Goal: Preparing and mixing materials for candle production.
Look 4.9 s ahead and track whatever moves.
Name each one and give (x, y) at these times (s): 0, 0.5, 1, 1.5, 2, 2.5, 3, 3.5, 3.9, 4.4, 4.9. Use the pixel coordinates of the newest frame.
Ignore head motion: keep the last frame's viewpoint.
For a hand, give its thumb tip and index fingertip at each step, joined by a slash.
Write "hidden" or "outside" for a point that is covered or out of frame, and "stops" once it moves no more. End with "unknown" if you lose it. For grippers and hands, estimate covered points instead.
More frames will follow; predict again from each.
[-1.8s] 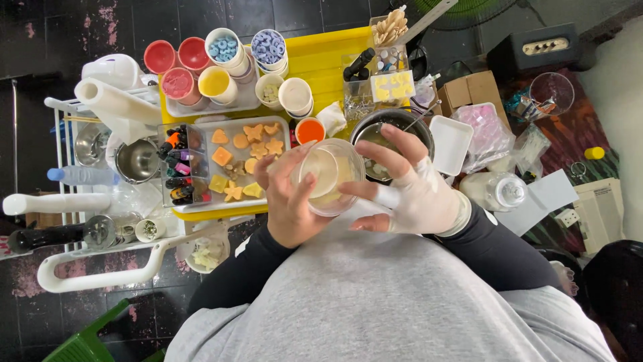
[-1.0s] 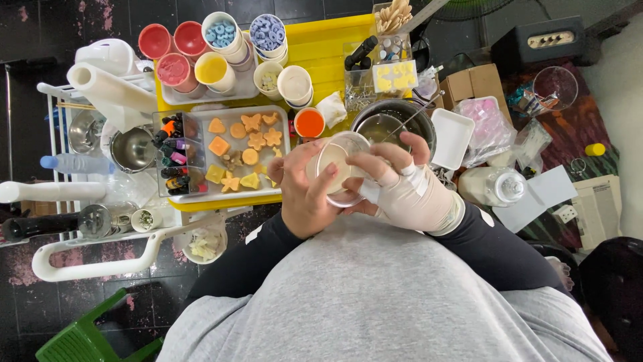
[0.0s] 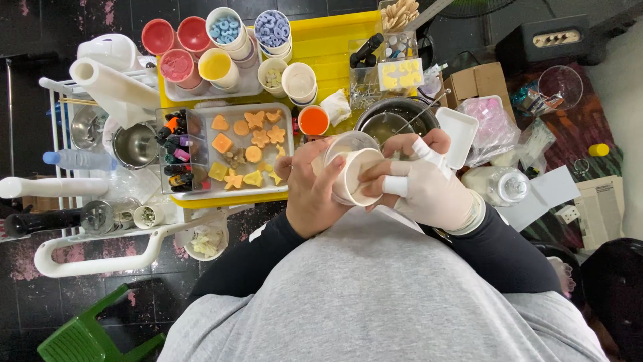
clear plastic cup: (349, 164) (358, 169) (379, 177) (394, 195) (365, 178) (361, 171) (365, 162) (389, 149) (404, 154) (410, 163) (352, 154)
white paper cup: (360, 177) (399, 181) (464, 194) (434, 194) (419, 194) (411, 190) (414, 188) (426, 191) (436, 193) (449, 196) (466, 174)
left hand: (368, 185)/(342, 159) (374, 186)/(355, 157) (393, 196)/(367, 153) (401, 225)/(433, 157) (389, 198)/(452, 159) (391, 182)/(463, 160) (413, 184)/(470, 166) (424, 188)/(495, 203) (435, 202)/(499, 231) (408, 193)/(404, 112) (373, 182)/(305, 125)
right hand: (372, 207)/(371, 192) (399, 215)/(420, 189) (440, 221)/(485, 151) (413, 216)/(444, 168) (399, 211)/(424, 166) (391, 213)/(417, 163) (390, 209)/(416, 156) (415, 175)/(405, 158) (444, 172)/(419, 158) (418, 216)/(481, 167) (438, 185)/(495, 148)

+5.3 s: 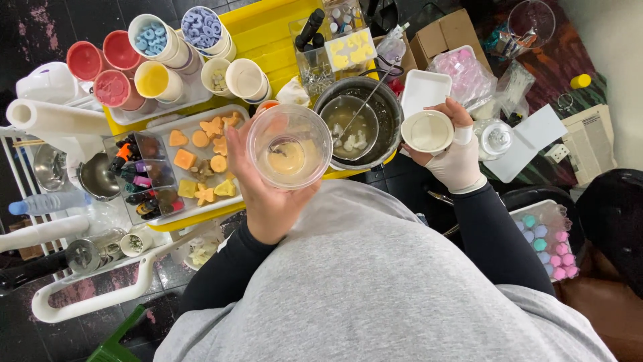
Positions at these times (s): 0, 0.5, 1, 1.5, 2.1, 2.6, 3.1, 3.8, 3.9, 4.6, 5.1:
white paper cup: (427, 132) (426, 130) (425, 129) (424, 129) (425, 128) (424, 128) (422, 129) (419, 127) (419, 128) (408, 131) (401, 134)
right hand: (405, 147)/(449, 100) (405, 148)/(445, 96) (407, 142)/(441, 95) (413, 145)/(435, 95) (416, 142)/(434, 94) (417, 142)/(431, 95) (417, 143)/(427, 98) (412, 146)/(422, 104) (410, 145)/(423, 113) (415, 147)/(394, 110) (408, 146)/(386, 115)

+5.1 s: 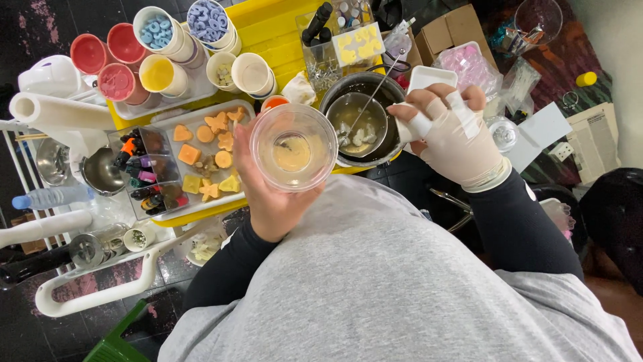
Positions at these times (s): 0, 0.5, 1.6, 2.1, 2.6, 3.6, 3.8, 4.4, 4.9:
clear plastic cup: (293, 148) (223, 155) (253, 191) (251, 179) (200, 173) (180, 152) (179, 148) (174, 119) (162, 140)
white paper cup: (408, 129) (432, 124) (298, 221) (300, 195) (246, 192) (217, 173) (218, 170) (215, 145) (192, 169)
clear plastic water bottle: (54, 197) (54, 197) (54, 197) (54, 197) (54, 197) (86, 179) (66, 194) (22, 214) (171, 240)
blue bottle cap: (21, 202) (21, 202) (21, 202) (21, 202) (21, 202) (57, 179) (38, 195) outside (128, 259)
left hand: (326, 178)/(237, 129) (271, 175)/(147, 155) (285, 217)/(210, 165) (281, 210)/(208, 159) (150, 192)/(112, 184) (76, 174)/(58, 177) (58, 187)/(38, 190) outside (199, 258)/(185, 236)
right hand: (414, 141)/(393, 110) (406, 147)/(445, 83) (311, 251)/(275, 202) (316, 226)/(281, 179) (261, 222)/(226, 176) (225, 202)/(204, 152) (224, 197)/(206, 144) (207, 172)/(216, 121) (197, 196)/(183, 148)

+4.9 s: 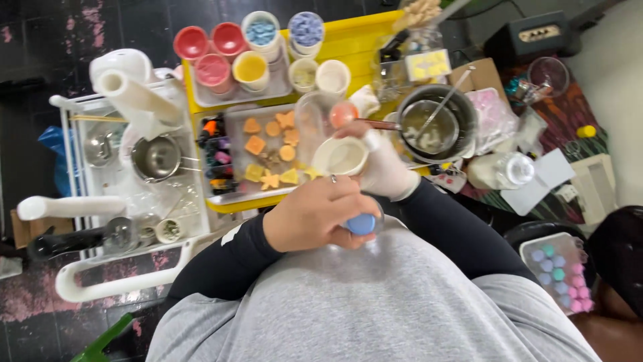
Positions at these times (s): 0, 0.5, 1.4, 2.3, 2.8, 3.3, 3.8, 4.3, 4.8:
clear plastic cup: (321, 126) (325, 150) (325, 148) (333, 146) (337, 142) (337, 145) (345, 131) (347, 138) (361, 147)
white paper cup: (340, 158) (346, 177) (345, 177) (352, 177) (354, 171) (356, 169) (362, 154) (366, 173) (383, 191)
clear plastic water bottle: (364, 216) (424, 230) (427, 228) (425, 239) (429, 230) (415, 224) (417, 208) (339, 211) (317, 176)
blue bottle cap: (362, 223) (418, 238) (418, 235) (418, 245) (413, 209) (417, 191) (414, 173) (315, 175) (283, 157)
left hand: (367, 239)/(373, 216) (390, 271)/(427, 249) (402, 269)/(410, 253) (386, 290)/(421, 276) (391, 245)/(403, 238) (370, 243)/(426, 229) (394, 241)/(422, 207) (337, 240)/(344, 194) (319, 188)/(308, 154)
right hand: (334, 183)/(339, 137) (349, 199)/(344, 158) (344, 188)/(343, 161) (343, 199)/(350, 158) (352, 194)/(354, 154) (367, 189)/(354, 153) (363, 175)/(364, 139) (361, 198)/(363, 153) (383, 214)/(376, 174)

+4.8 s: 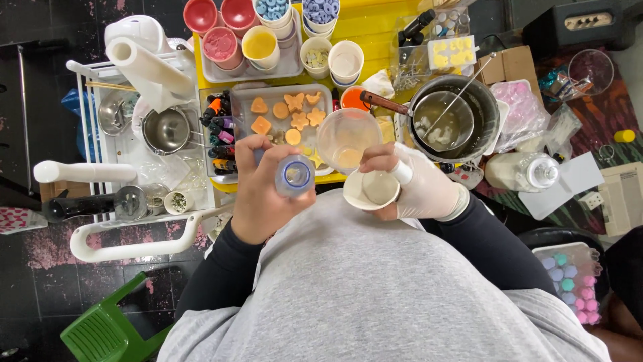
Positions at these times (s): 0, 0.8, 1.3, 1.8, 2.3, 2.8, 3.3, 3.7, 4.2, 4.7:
clear plastic cup: (349, 142) (358, 147) (359, 148) (359, 147) (362, 145) stops
clear plastic water bottle: (292, 175) (278, 151) (265, 139) (265, 135) (263, 129) (262, 124) (261, 118) (263, 115) (261, 102) (259, 86)
blue bottle cap: (259, 156) (281, 146) (297, 138) hidden hidden hidden hidden hidden hidden hidden
left hand: (306, 185)/(292, 151) (306, 157)/(314, 133) (304, 141)/(322, 127) (313, 141)/(329, 128) (317, 140)/(333, 129) (318, 137)/(334, 128) (325, 132)/(334, 126) (325, 127)/(335, 127) stops
right hand: (373, 212)/(364, 170) (375, 222)/(369, 183) (377, 221)/(374, 183) (377, 216)/(373, 179) (377, 212)/(376, 178) stops

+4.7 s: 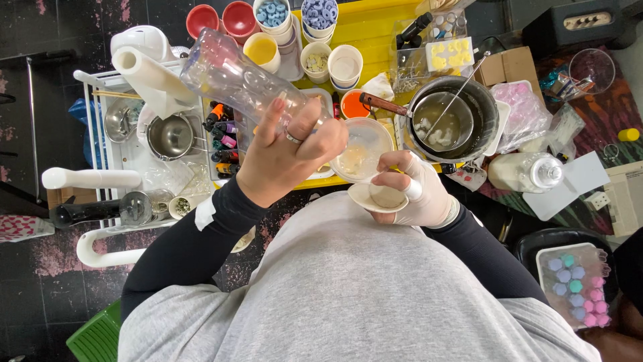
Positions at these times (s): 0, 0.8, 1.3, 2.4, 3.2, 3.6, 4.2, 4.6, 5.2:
clear plastic cup: (362, 151) (369, 141) (405, 21) (390, 2) (382, 21) (375, 32) stops
white paper cup: (379, 196) (391, 190) (423, 85) (397, 51) (397, 58) (393, 61) (395, 65) (415, 38) (377, 44)
clear plastic water bottle: (256, 90) (292, 157) (308, 164) (333, 48) (345, 58) (349, 69) (345, 68) (323, 80) (293, 150)
left hand: (326, 128)/(330, 131) (300, 145)/(283, 112) (320, 154)/(302, 124) outside (339, 15)/(346, 8) (350, 30)/(353, 19) (348, 29)/(353, 25) (324, 35)/(329, 26) (289, 122)/(294, 99)
right hand: (369, 211)/(379, 180) (380, 203)/(392, 170) (402, 94)/(433, 58) (383, 72)/(401, 29) (388, 81)/(390, 43) (387, 85)/(383, 53) (388, 88)/(386, 58) (401, 60)/(409, 22) (369, 77)/(374, 14)

